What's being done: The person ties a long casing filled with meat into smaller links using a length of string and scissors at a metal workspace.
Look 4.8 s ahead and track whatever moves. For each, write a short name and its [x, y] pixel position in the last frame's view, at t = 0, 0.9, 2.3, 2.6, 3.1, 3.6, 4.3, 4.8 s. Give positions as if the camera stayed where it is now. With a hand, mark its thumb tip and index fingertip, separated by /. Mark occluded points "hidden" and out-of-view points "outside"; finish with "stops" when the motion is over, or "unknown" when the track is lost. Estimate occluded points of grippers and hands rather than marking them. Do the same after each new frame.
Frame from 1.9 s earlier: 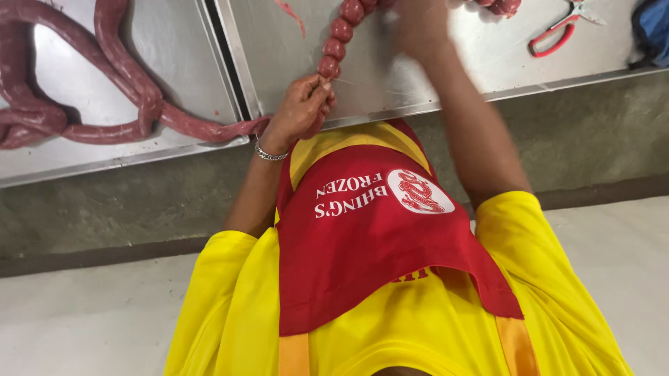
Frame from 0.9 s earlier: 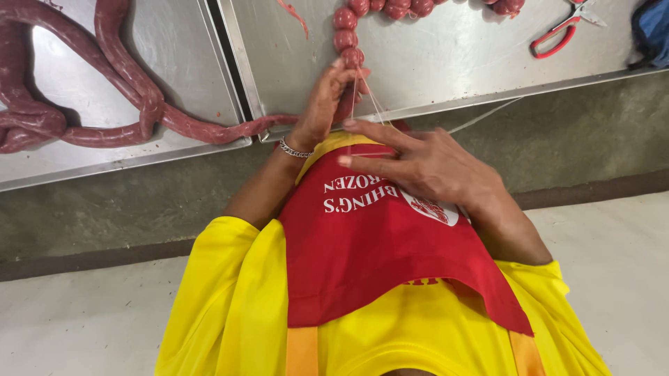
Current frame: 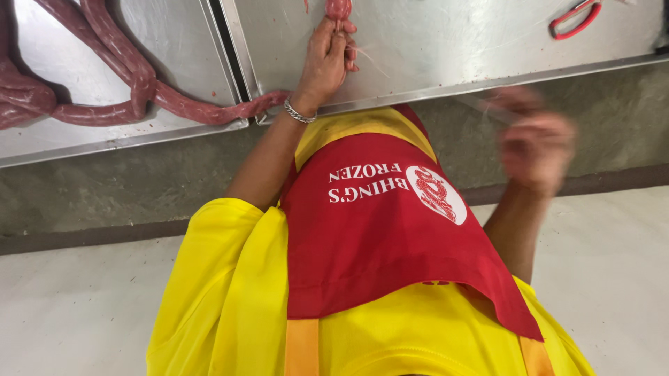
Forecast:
long meat-filled sausage casing: [169, 99] [171, 90] [176, 91] [177, 94] [181, 91] [203, 85] [208, 68] [222, 63]
chain of tied sausage links: [338, 7] outside outside outside outside outside outside [570, 15]
red-handled scissors: [578, 16] [578, 16] [580, 41] [389, 94] [383, 89] [414, 83] [592, 37] [592, 37]
thin white string: [376, 69] [419, 84] [371, 70] [372, 72] [374, 75] [376, 78] [386, 77] [387, 91]
left hand: [342, 30]/[352, 31] [330, 34]/[340, 31] [331, 49]/[340, 44] [340, 58]/[348, 69] [336, 62]/[347, 63] [342, 63]/[346, 75] [355, 46]/[365, 48] [381, 63]/[386, 63]
right hand: [525, 134]/[521, 131] [585, 126]/[578, 151] [553, 62]/[551, 68] [403, 124]/[407, 120] [396, 116]/[405, 118] [408, 103]/[411, 97] [500, 15]/outside [578, 24]/outside

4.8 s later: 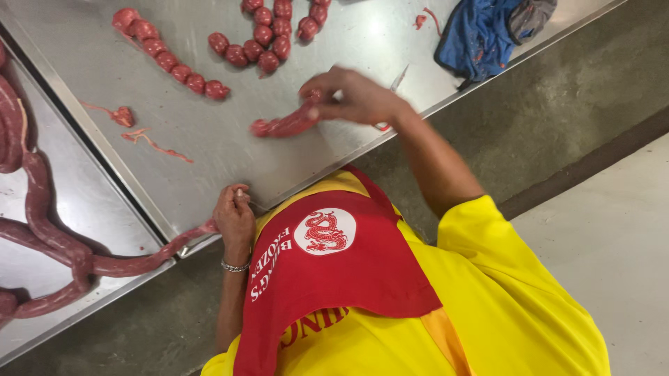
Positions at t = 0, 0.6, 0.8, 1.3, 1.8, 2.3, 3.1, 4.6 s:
long meat-filled sausage casing: [104, 265] [126, 256] [142, 250] [118, 229] [97, 295] [101, 296] [114, 280] [95, 299]
thin white string: [257, 206] [240, 207] [234, 207] [216, 208] [199, 294] [88, 337] [150, 278] [195, 257]
left hand: [239, 192]/[244, 189] [240, 186]/[247, 186] [241, 180]/[248, 179] [222, 184]/[230, 184] [179, 221]/[187, 221] [223, 226]/[222, 214] [202, 228]/[212, 228] [231, 216]/[240, 209]
right hand: [315, 117]/[308, 100] [436, 9]/outside [310, 135]/[285, 90] [338, 111]/[317, 106] [333, 193]/[334, 192] [200, 229]/[203, 223] [302, 191]/[310, 192] [279, 184]/[271, 184]

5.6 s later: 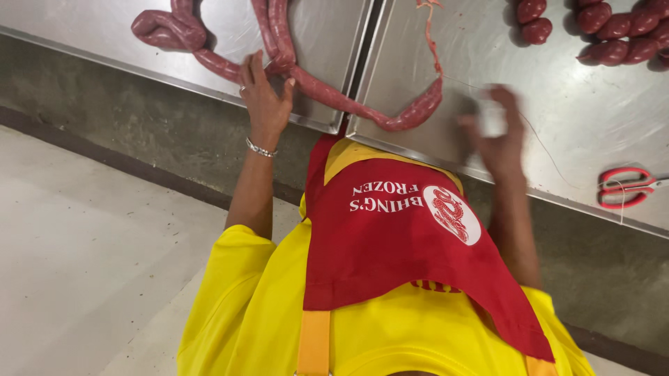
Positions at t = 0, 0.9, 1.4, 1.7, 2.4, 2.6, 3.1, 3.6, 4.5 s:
long meat-filled sausage casing: [303, 81] [373, 72] [384, 68] [383, 116] [370, 118] [372, 116] [382, 117] [397, 111] [412, 117]
left hand: [292, 76]/[267, 53] outside/[117, 12] [354, 72]/[354, 44] [371, 120]/[363, 108] [377, 126]/[365, 123] [376, 126]/[372, 121] [370, 124]/[358, 118] [353, 103]/[351, 99] [323, 92]/[312, 86]
right hand: [464, 121]/[491, 95] [644, 182]/[667, 169] [496, 123]/[508, 112] [547, 136]/[560, 127] [371, 130]/[374, 85] [372, 126]/[381, 106] [423, 118]/[427, 102] [444, 112]/[451, 101] [504, 126]/[515, 131]

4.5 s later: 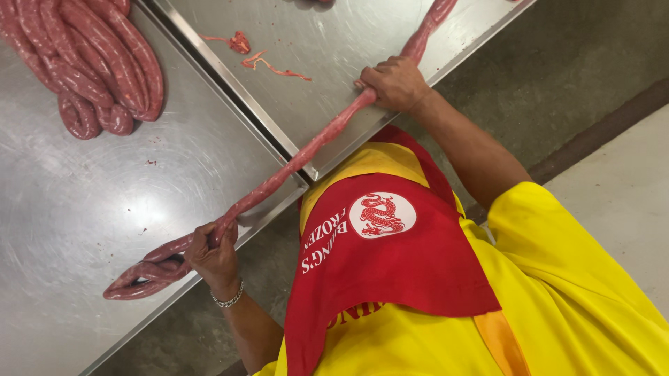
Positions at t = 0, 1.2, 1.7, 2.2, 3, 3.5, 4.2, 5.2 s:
long meat-filled sausage casing: [298, 162] [305, 162] [286, 157] [276, 173] [286, 162] [293, 157] [299, 144] [303, 126]
left hand: [232, 220]/[221, 226] [301, 181]/[279, 167] [261, 200]/[245, 202] [259, 208]/[251, 211] [262, 206]/[250, 220] [242, 211]/[232, 223] [225, 222]/[218, 234] [174, 238]/[175, 255]
right hand: [359, 89]/[369, 82] outside [350, 87]/[330, 51] [269, 207]/[219, 183] [296, 138]/[272, 110] [310, 118]/[304, 97] [333, 110]/[331, 93] [350, 75]/[362, 69]

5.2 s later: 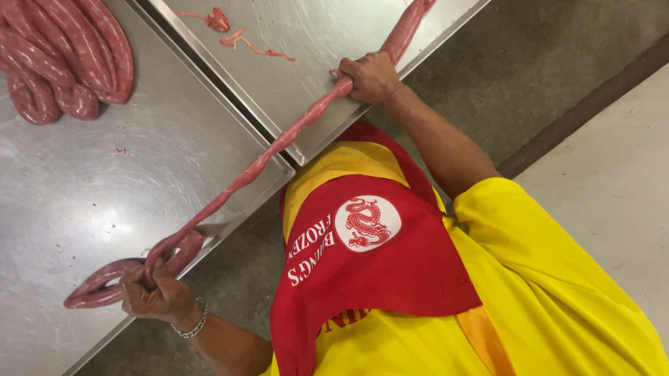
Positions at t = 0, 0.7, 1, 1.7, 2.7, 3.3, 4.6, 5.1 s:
long meat-filled sausage casing: [287, 136] [276, 139] [268, 147] [242, 166] [220, 188] [227, 219] [242, 196] [245, 203]
left hand: [151, 257]/[153, 274] [168, 236]/[159, 247] [192, 224]/[175, 225] [298, 148]/[274, 137] [277, 151]/[261, 155] [276, 174]/[260, 179] [294, 162]/[280, 166] [300, 164]/[285, 167]
right hand: [335, 82]/[348, 77] [334, 86]/[342, 80] [337, 106]/[328, 82] [447, 7]/outside [443, 9]/[444, 2] [442, 9]/[439, 3] unknown

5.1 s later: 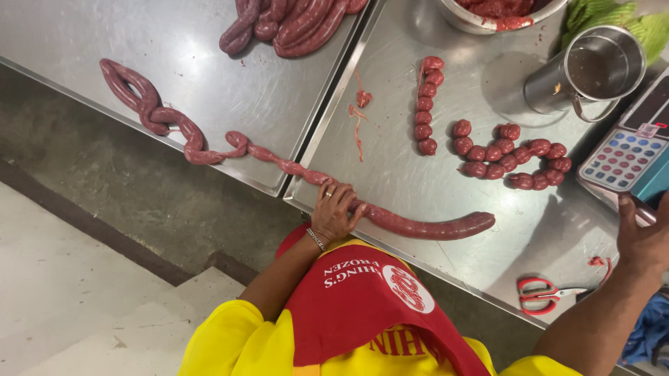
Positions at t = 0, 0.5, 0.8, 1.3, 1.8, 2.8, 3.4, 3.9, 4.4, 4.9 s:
long meat-filled sausage casing: [308, 174] [312, 173] [305, 157] [300, 161] [314, 159] [318, 159] [325, 159] [332, 160] [316, 156] [328, 159]
left hand: [362, 207]/[353, 195] [362, 206]/[354, 195] [361, 204]/[351, 181] [362, 211]/[367, 192] [374, 221]/[374, 200] [377, 212]/[373, 199] [379, 216]/[377, 196] [382, 219]/[381, 198] [373, 213]/[371, 196] [356, 208]/[354, 194]
right hand: [630, 199]/[657, 194] [628, 219]/[628, 206] [478, 223]/[474, 222] [426, 224]/[426, 225] [439, 218]/[441, 216] [448, 212]/[451, 213] [464, 219]/[464, 219] [522, 211]/[536, 216] [371, 220]/[382, 193] [399, 246]/[418, 235]

